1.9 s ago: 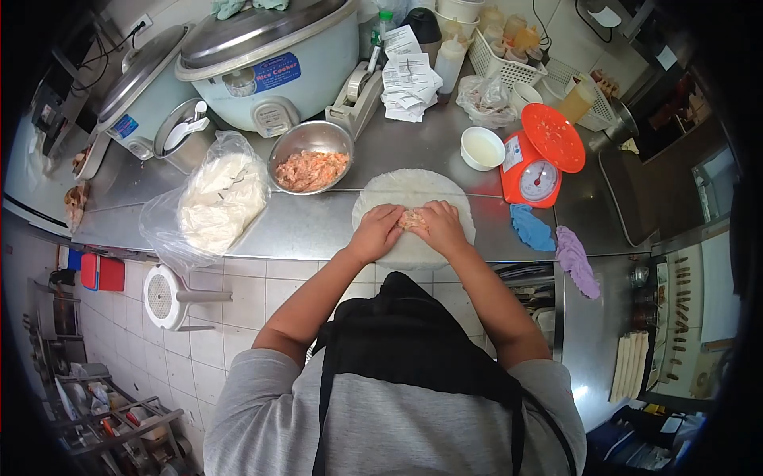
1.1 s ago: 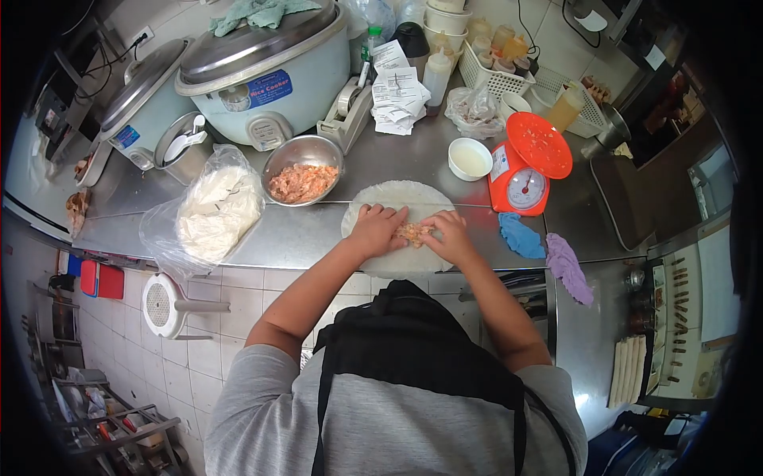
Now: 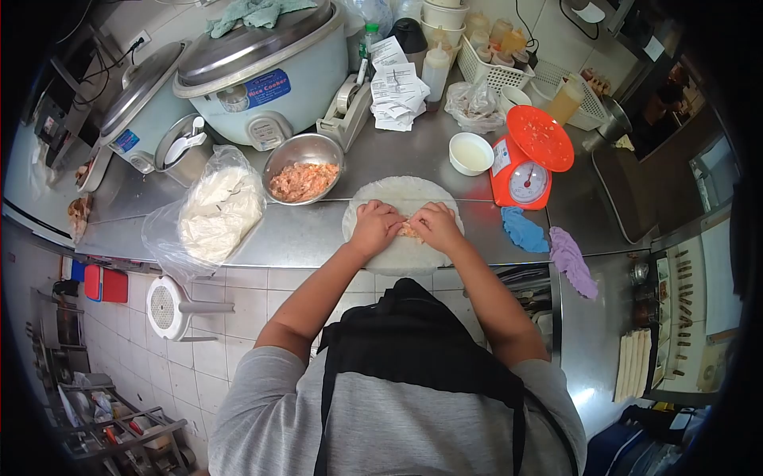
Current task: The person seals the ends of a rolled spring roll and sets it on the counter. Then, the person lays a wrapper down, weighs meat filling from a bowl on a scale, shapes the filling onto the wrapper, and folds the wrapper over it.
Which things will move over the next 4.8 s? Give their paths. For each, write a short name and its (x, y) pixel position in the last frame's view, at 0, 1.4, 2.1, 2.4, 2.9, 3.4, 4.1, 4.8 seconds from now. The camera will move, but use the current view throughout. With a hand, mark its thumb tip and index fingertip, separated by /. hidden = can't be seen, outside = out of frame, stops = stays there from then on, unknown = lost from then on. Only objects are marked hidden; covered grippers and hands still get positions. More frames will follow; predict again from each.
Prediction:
portion of pink meat filling: (405, 230) (411, 228) (418, 226) (429, 228) (423, 229) (428, 228) (432, 229) (389, 226)
left hand: (401, 229)/(404, 217) (412, 232)/(415, 221) (408, 229)/(411, 219) (422, 232)/(427, 221) (418, 235)/(420, 219) (428, 235)/(433, 216) (428, 235)/(430, 220) (444, 235)/(446, 219)
right hand: (412, 228)/(414, 222) (417, 231)/(421, 220) (419, 239)/(423, 222) (428, 238)/(433, 221) (423, 240)/(425, 220) (435, 238)/(439, 221) (436, 232)/(440, 218) (448, 238)/(451, 226)

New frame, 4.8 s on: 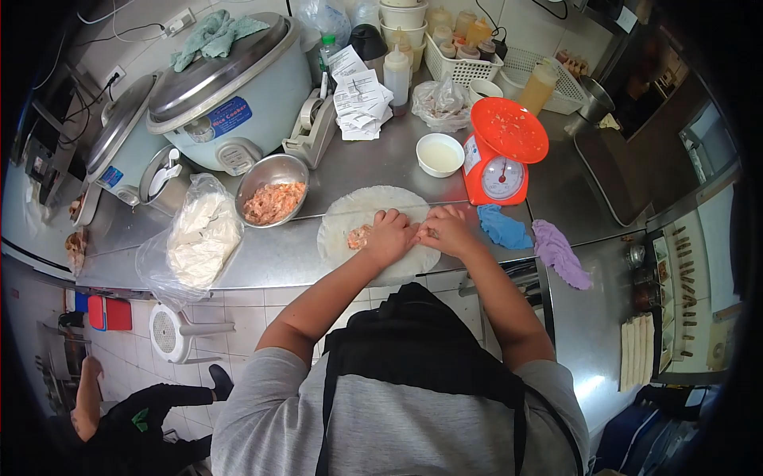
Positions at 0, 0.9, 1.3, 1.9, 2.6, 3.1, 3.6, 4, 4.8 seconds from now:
portion of pink meat filling: (360, 238) (367, 239) (402, 236) (369, 236) (354, 236) (347, 238) (341, 239) (336, 239) (380, 240)
left hand: (416, 242)/(417, 225) (421, 242)/(421, 233) (390, 244)/(391, 231) (369, 250)/(369, 227) (358, 246)/(359, 228) (346, 246)/(348, 227) (341, 251)/(341, 228) (335, 249)/(337, 229) (328, 248)/(330, 230)
right hand: (421, 245)/(424, 231) (426, 237)/(427, 227) (424, 243)/(424, 230) (377, 241)/(375, 227) (362, 241)/(363, 236) (354, 255)/(354, 229) (348, 245)/(351, 231) (341, 241)/(346, 233) (338, 246)/(339, 233)

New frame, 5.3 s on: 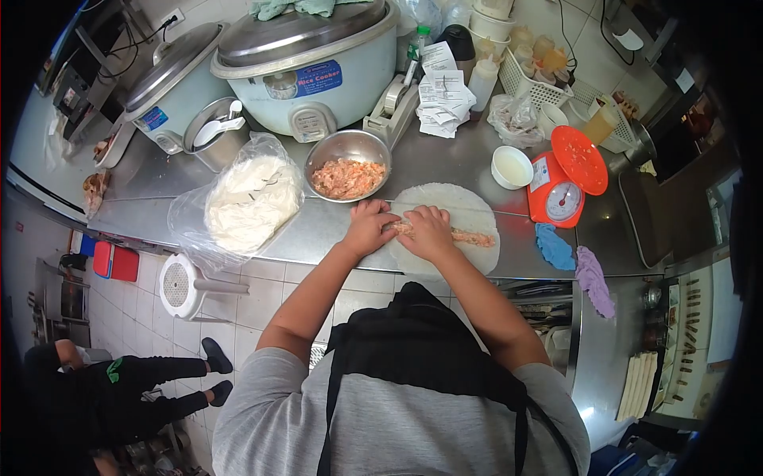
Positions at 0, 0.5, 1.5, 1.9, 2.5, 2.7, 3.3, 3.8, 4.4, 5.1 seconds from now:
portion of pink meat filling: (455, 236) (426, 231) (447, 234) (447, 234) (447, 234) (447, 234) hidden hidden hidden hidden
left hand: (394, 234)/(397, 221) (393, 235)/(396, 221) (420, 249)/(421, 201) (426, 223)/(424, 194) (421, 271)/(424, 260) (433, 246)/(430, 238) (428, 231)/(420, 228) (423, 224)/(414, 223) (416, 221)/(406, 218) (411, 214)/(403, 208)
right hand: (403, 231)/(407, 220) (433, 237)/(439, 229) (457, 244)/(465, 196) (437, 185)/(458, 181) (466, 248)/(471, 217) (462, 261)/(465, 243) (468, 239)/(472, 231) (444, 253)/(443, 237) (430, 256)/(429, 242) (403, 257)/(405, 244)

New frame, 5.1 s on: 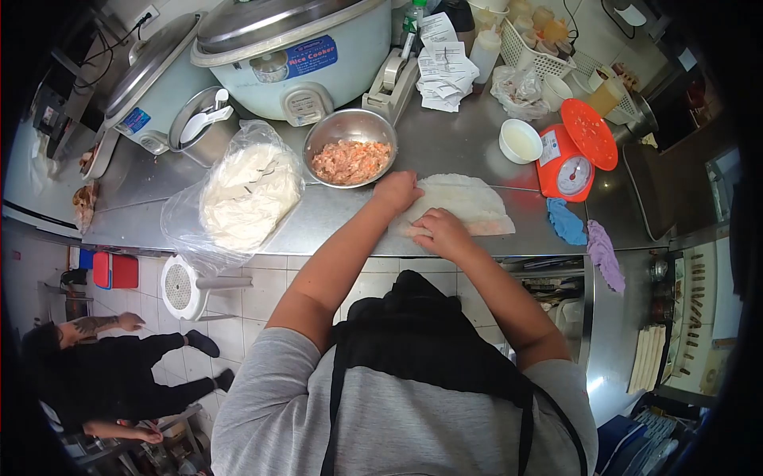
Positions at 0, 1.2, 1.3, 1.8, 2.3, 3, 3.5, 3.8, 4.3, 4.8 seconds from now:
left hand: (420, 195)/(412, 189) (441, 194)/(436, 173) (442, 193)/(437, 171) (477, 196)/(466, 169) (476, 196)/(466, 168) (476, 195)/(467, 168) (474, 193)/(466, 170) (455, 190)/(453, 165) (441, 191)/(438, 165) (414, 247)/(418, 230)
right hand: (416, 241)/(417, 227) (443, 245)/(442, 230) (446, 245)/(445, 231) (462, 244)/(460, 230) (482, 246)/(481, 230) (466, 243)/(470, 228) (454, 245)/(458, 231) (445, 244)/(447, 229) (424, 246)/(425, 232) (423, 244)/(425, 230)

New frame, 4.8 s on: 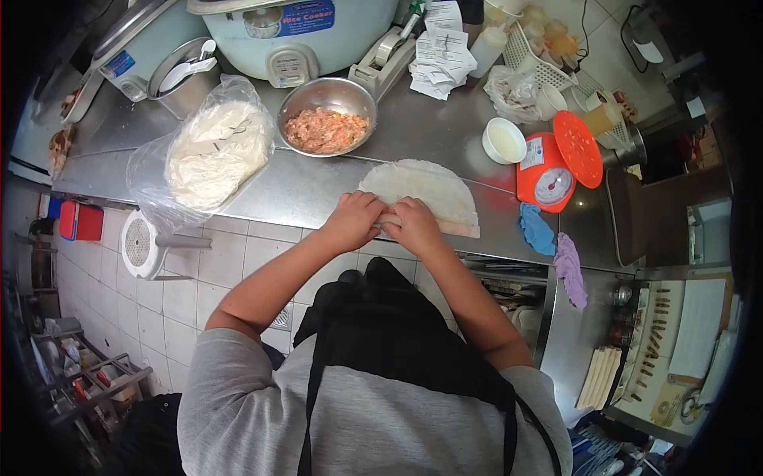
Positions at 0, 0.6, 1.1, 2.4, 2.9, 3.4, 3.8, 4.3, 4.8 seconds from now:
round white spring roll wrapper: (417, 203) (419, 205) (421, 199) (423, 196) (429, 190) (426, 190) (420, 195) (428, 197) (440, 202)
left hand: (377, 229)/(384, 212) (379, 225)/(383, 208) (398, 218)/(401, 204) (395, 208)/(401, 193) (388, 185)/(386, 179) (414, 200)/(419, 186) (397, 201)/(400, 186) (422, 217)/(429, 195) (434, 208)/(429, 195)
right hand: (387, 227)/(390, 213) (452, 236)/(455, 225) (441, 219)/(445, 210) (449, 219)/(453, 206) (475, 203)/(476, 199) (434, 207)/(435, 191) (433, 213)/(436, 199) (455, 194)/(459, 177) (495, 170)/(496, 161)

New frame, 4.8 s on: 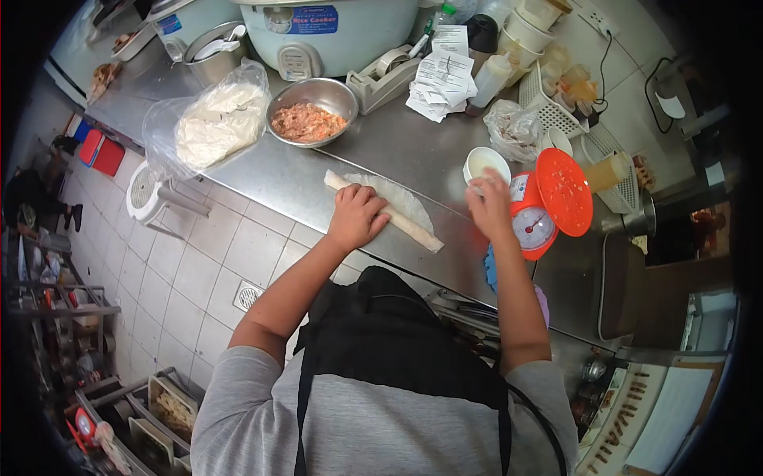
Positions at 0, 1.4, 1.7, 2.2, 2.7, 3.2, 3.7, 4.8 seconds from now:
round white spring roll wrapper: (393, 213) (384, 210) (378, 207) (377, 206) (375, 206) (373, 205) (369, 204) (389, 203)
left hand: (386, 217)/(385, 204) (350, 200)/(343, 182) stops
right hand: (462, 194)/(468, 186) (456, 187)/(466, 169) (396, 221)/(393, 186) (398, 218)/(396, 186) (451, 180)/(456, 166) (389, 215)/(380, 183) (373, 214)/(357, 187) (419, 222)/(422, 214)

